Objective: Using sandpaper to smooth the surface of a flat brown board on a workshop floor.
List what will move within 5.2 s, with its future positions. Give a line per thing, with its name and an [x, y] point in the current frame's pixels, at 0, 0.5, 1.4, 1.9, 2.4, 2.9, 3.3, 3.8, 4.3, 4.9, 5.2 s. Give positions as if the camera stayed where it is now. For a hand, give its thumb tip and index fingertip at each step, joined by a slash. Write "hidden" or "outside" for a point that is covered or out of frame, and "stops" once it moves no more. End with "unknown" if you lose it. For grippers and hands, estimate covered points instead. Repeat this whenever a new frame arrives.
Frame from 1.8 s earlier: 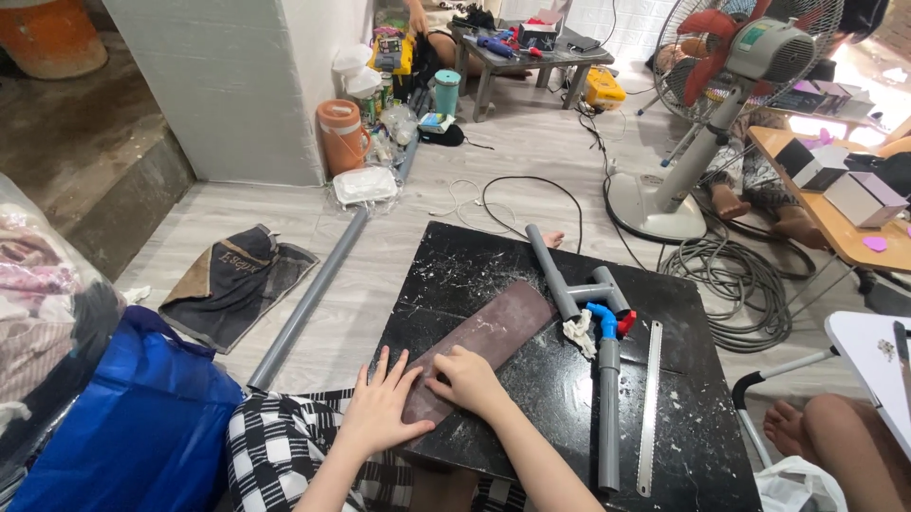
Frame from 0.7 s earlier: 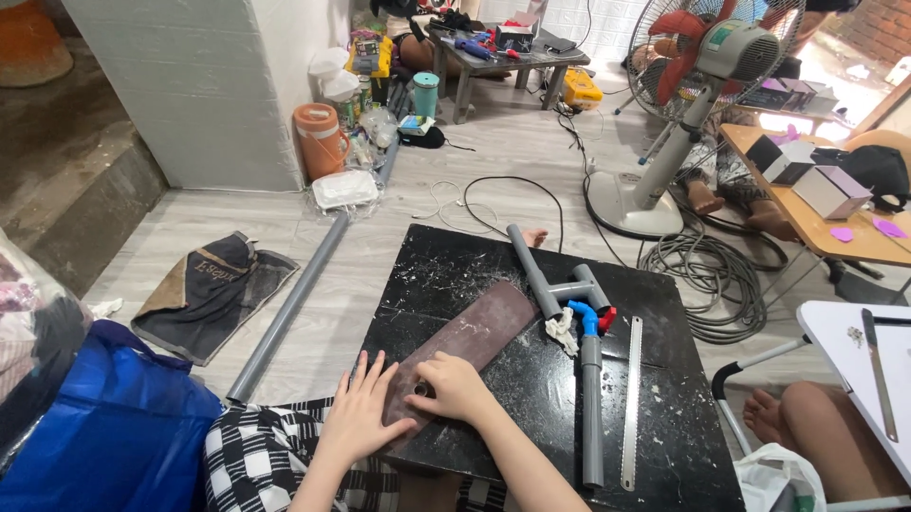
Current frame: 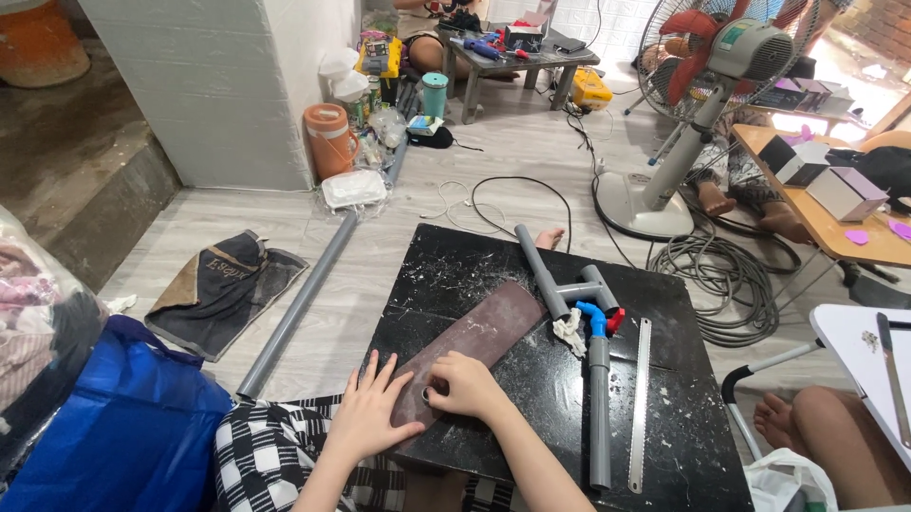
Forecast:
small gray PVC pipe ring: [428, 394] [442, 373] [441, 374] [430, 383] [440, 373] [420, 392] [423, 389] [444, 367] [433, 375] stops
right hand: [432, 392]/[435, 385] [440, 374]/[442, 366] [442, 379]/[432, 363] [429, 389]/[422, 373] [436, 378]/[431, 368] [418, 399]/[413, 386] [422, 394]/[415, 382] [437, 372]/[438, 360] [429, 380]/[425, 367] stops

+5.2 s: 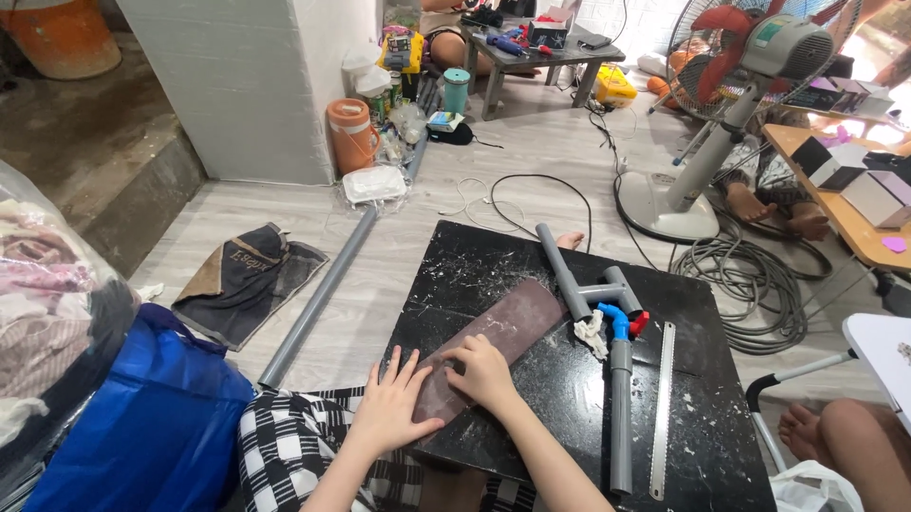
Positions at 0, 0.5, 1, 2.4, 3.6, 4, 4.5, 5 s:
small gray PVC pipe ring: [454, 367] [440, 386] [452, 373] [447, 378] [471, 355] [464, 358] [465, 361] [456, 370]
right hand: [451, 370]/[445, 358] [441, 394]/[434, 379] [452, 378]/[442, 357] [449, 380]/[450, 366] [472, 362]/[476, 349] [465, 358]/[477, 358] [465, 363]/[473, 357] [452, 376]/[457, 363]

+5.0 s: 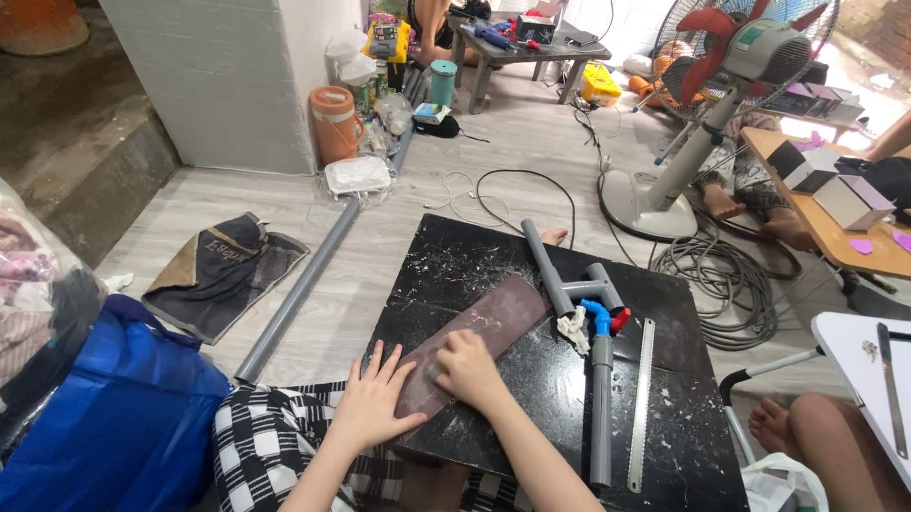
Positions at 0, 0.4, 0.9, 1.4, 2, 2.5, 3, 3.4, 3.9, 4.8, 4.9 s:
right hand: [438, 373]/[443, 360] [442, 378]/[447, 371] [448, 369]/[454, 364] [446, 368]/[449, 365] [442, 372]/[446, 370] [441, 356]/[448, 355] [444, 353]/[450, 351] [441, 367]/[443, 365] [451, 350]/[458, 348] [447, 360]/[453, 353] [434, 379]/[439, 364]

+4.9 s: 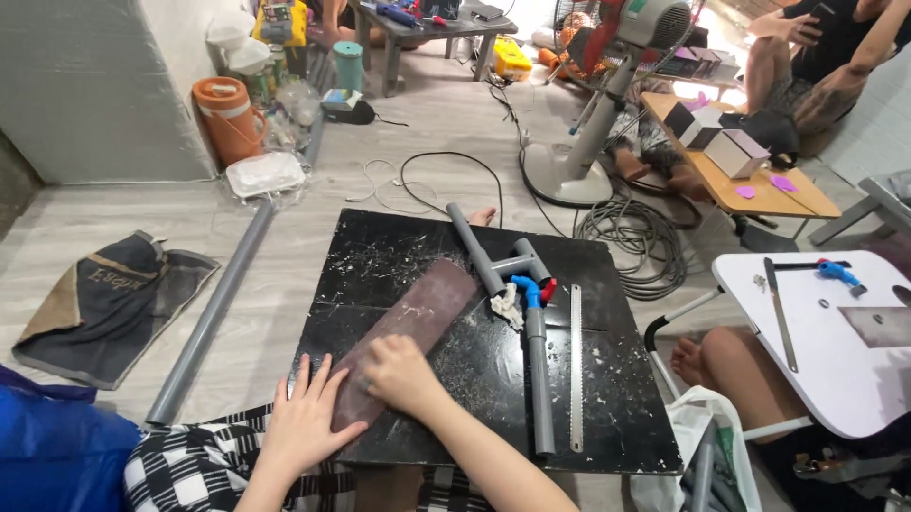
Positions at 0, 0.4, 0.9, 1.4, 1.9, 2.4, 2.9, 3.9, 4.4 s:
small gray PVC pipe ring: [364, 381] [396, 349] [375, 363] [361, 378] [379, 362] [365, 388] [385, 352] [376, 368] [395, 337]
right hand: [368, 380]/[371, 364] [391, 341]/[400, 334] [381, 356]/[384, 345] [364, 371]/[363, 357] [377, 357]/[387, 314] [358, 389]/[368, 329] [373, 353]/[395, 296] [362, 369]/[388, 312] [388, 333]/[405, 300]

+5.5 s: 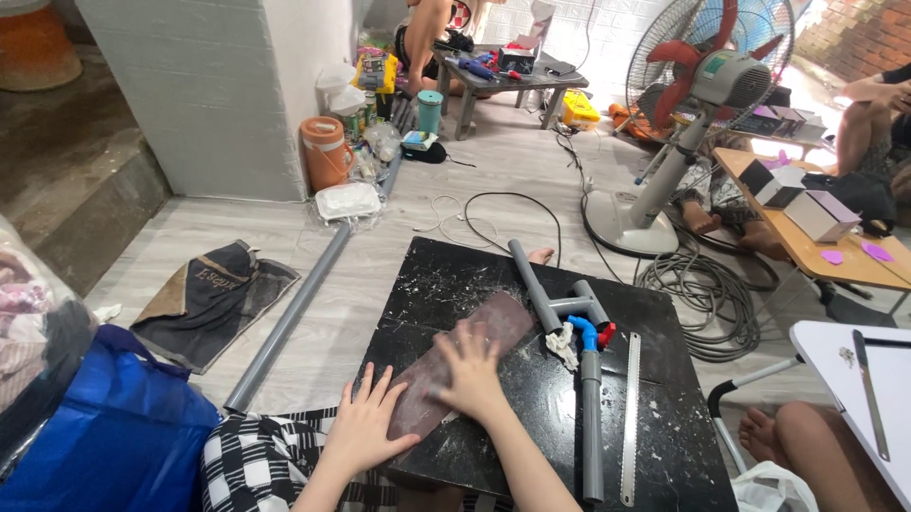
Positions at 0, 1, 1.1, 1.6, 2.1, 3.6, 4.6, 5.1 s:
small gray PVC pipe ring: [436, 391] [440, 390] [424, 403] [444, 372] [426, 410] [416, 402] [421, 405] [450, 378]
right hand: [421, 391]/[437, 336] [427, 387]/[430, 340] [416, 407]/[416, 352] [440, 366]/[453, 325] [413, 415]/[419, 350] [404, 397]/[423, 344] [405, 398]/[424, 345] [441, 368]/[467, 331]

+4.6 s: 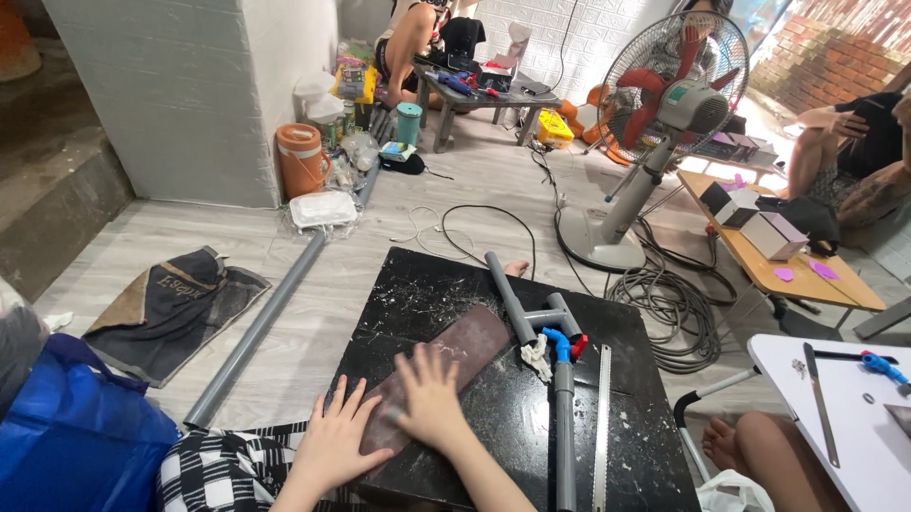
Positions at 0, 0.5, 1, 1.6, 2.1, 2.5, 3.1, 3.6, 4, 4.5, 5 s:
small gray PVC pipe ring: [397, 417] [427, 389] [449, 365] [422, 385] [432, 380] [395, 403] [417, 383] [412, 394] [387, 423] [408, 400] [445, 369]
right hand: [380, 410]/[400, 356] [417, 379]/[444, 341] [444, 361]/[472, 327] [415, 379]/[435, 344] [425, 373]/[449, 337] [383, 399]/[402, 352] [409, 378]/[431, 337] [395, 392]/[421, 339] [375, 423]/[389, 364] [399, 397]/[408, 353] [439, 362]/[454, 326]

